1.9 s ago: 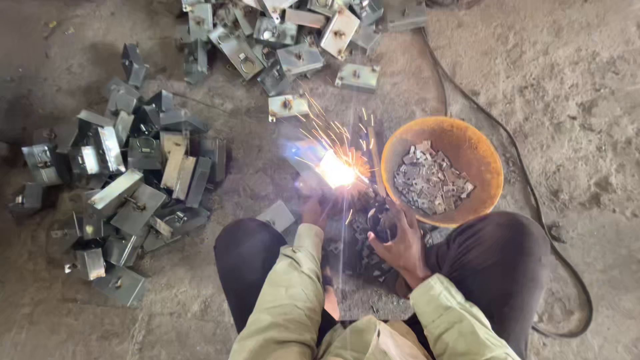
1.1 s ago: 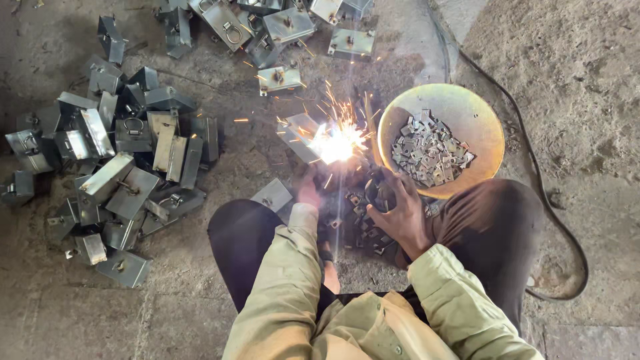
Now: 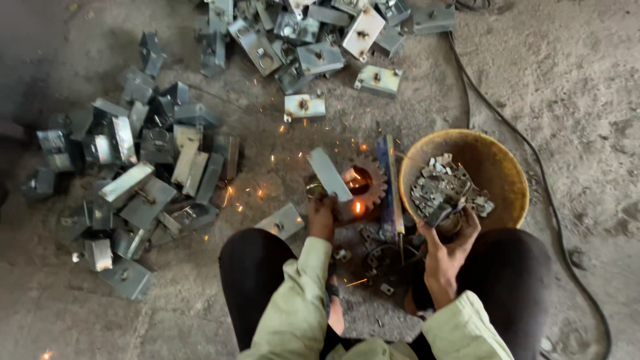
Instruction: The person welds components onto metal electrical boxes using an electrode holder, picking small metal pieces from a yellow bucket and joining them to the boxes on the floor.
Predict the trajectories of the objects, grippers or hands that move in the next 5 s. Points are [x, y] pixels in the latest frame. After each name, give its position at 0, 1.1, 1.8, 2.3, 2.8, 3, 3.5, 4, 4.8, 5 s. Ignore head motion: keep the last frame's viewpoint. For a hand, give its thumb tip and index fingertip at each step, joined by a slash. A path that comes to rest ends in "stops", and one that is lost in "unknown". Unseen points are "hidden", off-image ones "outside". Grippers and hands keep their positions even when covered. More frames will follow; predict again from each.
electrode holder with rod: [444, 212] [421, 215] [422, 195] [442, 223] [480, 228] [487, 216] [507, 194] [546, 195] [541, 188] [530, 186]
metal electrical box: [282, 222] [282, 222] [280, 219] [241, 289] [82, 238] [209, 144] [366, 175] [355, 172] stops
small metal tab: hidden hidden hidden hidden hidden hidden hidden hidden [414, 185] [424, 177]
left hand: [333, 197]/[333, 194] [269, 275]/[244, 273] [270, 248]/[259, 222] [255, 296]/[254, 299] [143, 270]/[104, 272] [239, 199]/[231, 198] [340, 202]/[336, 158] [445, 209]/[446, 191] [427, 188]/[422, 188] [422, 178]/[420, 178]
right hand: [421, 224]/[462, 206] [408, 233]/[438, 206] [409, 213]/[438, 188] [428, 239]/[457, 215] [462, 239]/[499, 216] [472, 226]/[512, 202] [484, 210]/[532, 182] [541, 195]/[565, 189] [535, 189]/[555, 184] [526, 188]/[542, 184]

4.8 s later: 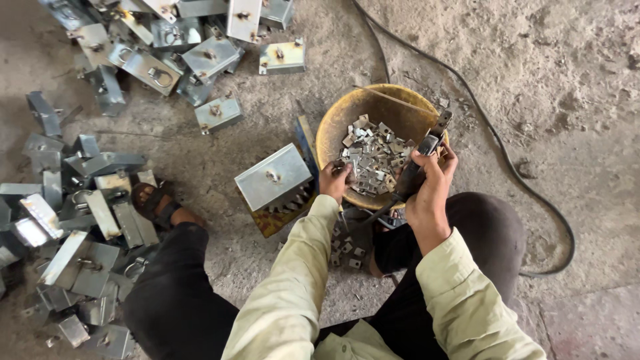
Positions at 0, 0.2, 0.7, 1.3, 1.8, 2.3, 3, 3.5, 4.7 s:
electrode holder with rod: [425, 150] [414, 152] [338, 193] [298, 227] [293, 228] [311, 235] [312, 241] [302, 246] [315, 218]
small metal tab: [338, 168] [342, 159] [260, 236] [248, 217] [252, 215] [267, 214] [264, 216] hidden [273, 214]
left hand: [351, 167]/[348, 167] [339, 162]/[339, 162] [263, 235]/[266, 233] [249, 220]/[249, 219] [251, 220]/[253, 221] [264, 219]/[264, 220] [259, 222]/[258, 222] [263, 221]/[268, 226] [265, 218]/[264, 218]
right hand: [417, 156]/[438, 140] [408, 158]/[427, 145] [329, 220]/[351, 180] [297, 246]/[296, 206] [294, 248]/[289, 208] [305, 260]/[316, 214] [308, 262]/[315, 217] [298, 270]/[303, 223] [306, 243]/[317, 207]

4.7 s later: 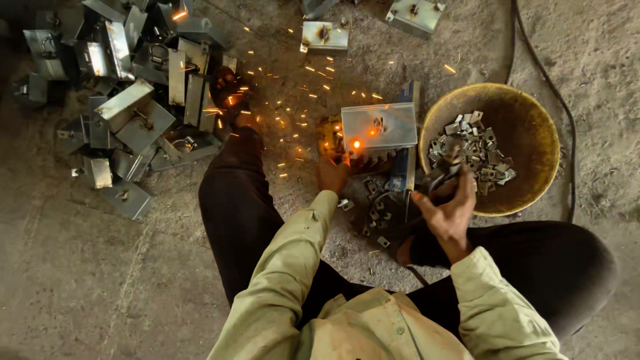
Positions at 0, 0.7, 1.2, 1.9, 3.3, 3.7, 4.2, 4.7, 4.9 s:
electrode holder with rod: [440, 176] [471, 170] [467, 168] [419, 176] [443, 160] [460, 158] [474, 165] [448, 162] [449, 163]
metal electrical box: [379, 126] [367, 140] [376, 114] [353, 113] [355, 110] [372, 116] [382, 124] stops
small metal tab: [355, 154] hidden hidden [384, 131] hidden [406, 97] [413, 103] stops
left hand: [347, 154]/[343, 154] [335, 146]/[334, 160] [359, 148]/[358, 143] [352, 146]/[351, 139] [347, 139]/[346, 138] [385, 143]/[386, 146] [362, 174]/[364, 154] [351, 155]/[350, 142] [349, 152]/[348, 143]
right hand: [417, 193]/[447, 167] [450, 181]/[478, 157] [444, 185]/[477, 157] [404, 196]/[436, 152] [424, 174]/[454, 147] [441, 170]/[486, 143] [451, 175]/[484, 153] [430, 177]/[466, 150] [430, 180]/[466, 154]

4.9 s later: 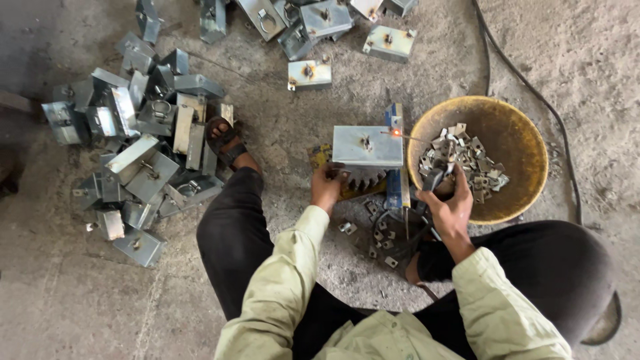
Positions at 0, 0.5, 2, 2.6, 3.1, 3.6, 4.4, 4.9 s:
electrode holder with rod: [437, 174] [437, 177] [398, 210] [392, 208] [393, 204] [415, 191] [450, 177] [453, 175]
small metal tab: [333, 171] [338, 166] [345, 170] hidden hidden [356, 180] [356, 180] hidden
left hand: [344, 175]/[342, 167] [337, 164]/[332, 165] [342, 172]/[340, 173] [341, 173]/[339, 168] [342, 174]/[339, 170] [341, 170]/[335, 165] [326, 143]/[323, 155] [350, 169]/[353, 163]
right hand: [421, 193]/[454, 163] [421, 199]/[457, 165] [384, 229]/[413, 187] [379, 226]/[397, 188] [380, 223]/[400, 184] [399, 201]/[431, 167] [433, 186]/[464, 161] [434, 187]/[464, 162]

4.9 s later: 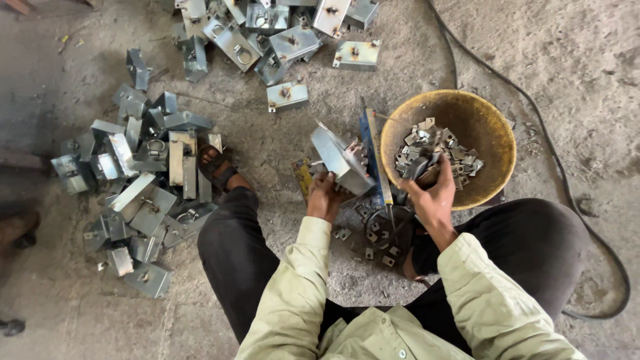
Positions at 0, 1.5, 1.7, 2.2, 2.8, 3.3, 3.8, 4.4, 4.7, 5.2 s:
electrode holder with rod: [420, 166] [384, 188] [384, 186] [388, 183] [425, 165] [412, 155] [392, 145] [352, 131] [196, 140] [152, 177]
metal electrical box: [342, 160] [322, 148] [317, 150] [316, 149] [328, 151] outside hidden hidden hidden hidden
left hand: [331, 178]/[334, 172] [332, 184]/[322, 172] [325, 182]/[321, 174] [327, 181]/[325, 177] [337, 173]/[332, 162] outside [258, 305]/[242, 316] [244, 241]/[217, 240] [214, 226]/[194, 218] [214, 224]/[213, 224]
right hand: [404, 181]/[429, 153] [377, 203]/[383, 168] [377, 203]/[384, 170] [382, 204]/[390, 168] [411, 174]/[432, 149] [398, 170]/[417, 142] [387, 143]/[400, 125] [344, 128]/[354, 113] [189, 152]/[192, 116] [157, 194]/[149, 164]

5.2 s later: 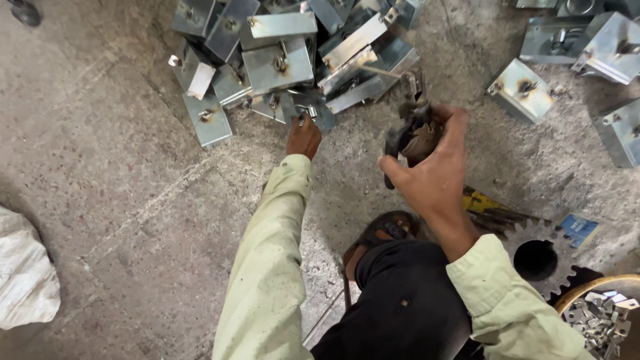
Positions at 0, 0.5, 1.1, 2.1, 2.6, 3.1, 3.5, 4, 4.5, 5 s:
electrode holder with rod: [410, 130] [414, 133] [457, 112] [445, 129] [450, 130] [489, 125] [487, 132] [499, 130] [495, 129] [496, 142]
metal electrical box with ring: [312, 111] [302, 225] hidden [297, 255] stops
metal electrical box with ring: [347, 71] [347, 71] [339, 65] [326, 214] [351, 207] stops
metal electrical box with ring: [355, 94] [355, 94] [355, 94] [355, 94] [355, 94] [334, 94] [331, 95] [341, 111] [331, 92] [251, 283]
left hand: [312, 133]/[310, 130] [303, 256]/[304, 237] [342, 118]/[331, 82] [332, 257]/[318, 235] [357, 183]/[349, 162] [374, 110]/[368, 84] [362, 102]/[360, 91] [344, 154]/[347, 145] [340, 118]/[335, 118] [271, 284]/[264, 288]
right hand: [385, 155]/[432, 111] [388, 162]/[440, 120] [419, 131]/[499, 109] [407, 151]/[478, 123] [409, 154]/[476, 128] [439, 147]/[511, 121] [438, 152]/[506, 127] [448, 153]/[513, 128] [445, 156]/[510, 128] [452, 171]/[529, 138]

